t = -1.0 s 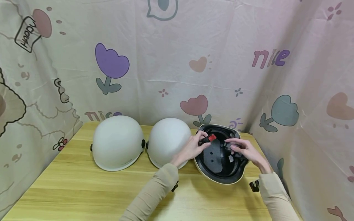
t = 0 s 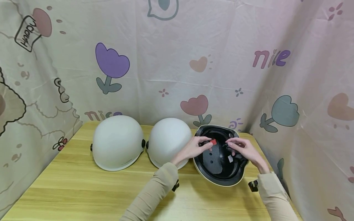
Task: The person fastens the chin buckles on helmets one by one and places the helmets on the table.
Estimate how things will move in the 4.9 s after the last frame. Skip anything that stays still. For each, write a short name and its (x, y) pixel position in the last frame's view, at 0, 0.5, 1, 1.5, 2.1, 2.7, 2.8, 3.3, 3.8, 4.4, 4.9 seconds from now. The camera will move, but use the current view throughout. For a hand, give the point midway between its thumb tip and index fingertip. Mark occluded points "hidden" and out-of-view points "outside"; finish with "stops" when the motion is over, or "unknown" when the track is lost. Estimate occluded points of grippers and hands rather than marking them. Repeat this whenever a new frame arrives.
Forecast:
left hand: (210, 143) (209, 146) (208, 146) (210, 147) (212, 147) (212, 148) (212, 148) (213, 148) (213, 149) (212, 150) (211, 152)

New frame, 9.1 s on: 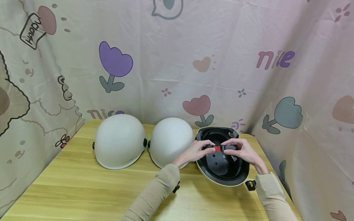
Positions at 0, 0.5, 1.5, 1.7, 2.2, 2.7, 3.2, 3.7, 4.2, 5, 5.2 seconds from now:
cream helmet with black lining: (222, 156) (223, 156) (223, 154) (223, 153) (221, 150) (220, 148) (220, 146) (219, 145) stops
left hand: (213, 150) (211, 150) (205, 149) (202, 144) (200, 139) (197, 135) (199, 135) (199, 134) (203, 136) (207, 138) (208, 139)
right hand: (221, 150) (223, 151) (234, 154) (237, 155) (237, 156) (235, 155) (233, 155) (230, 156) (231, 155) (228, 155) (228, 156)

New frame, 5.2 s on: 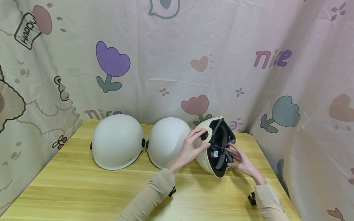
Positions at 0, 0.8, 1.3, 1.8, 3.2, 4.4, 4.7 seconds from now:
right hand: (226, 155) (224, 156) (224, 151) (223, 142) (210, 138) (214, 138) (217, 136)

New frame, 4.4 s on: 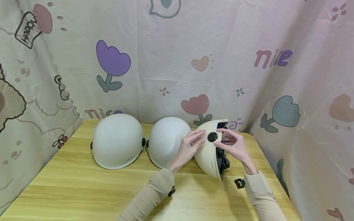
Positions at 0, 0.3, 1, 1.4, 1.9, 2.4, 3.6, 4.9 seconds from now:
cream helmet with black lining: (212, 149) (211, 149) (210, 150) (213, 150) (216, 150) (218, 150) (216, 151) (227, 154)
left hand: (202, 137) (202, 136) (201, 135) (201, 135) (202, 136) (204, 138) (204, 136) (218, 144)
right hand: (214, 138) (217, 136) (223, 135) (226, 134) (232, 133) (234, 132) (233, 134) (245, 140)

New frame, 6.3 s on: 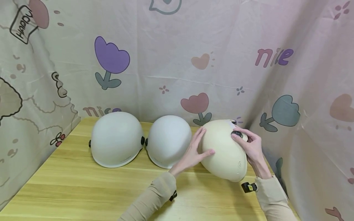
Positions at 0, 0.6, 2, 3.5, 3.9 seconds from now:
right hand: (231, 134) (233, 133) (242, 136) (235, 145) (236, 146)

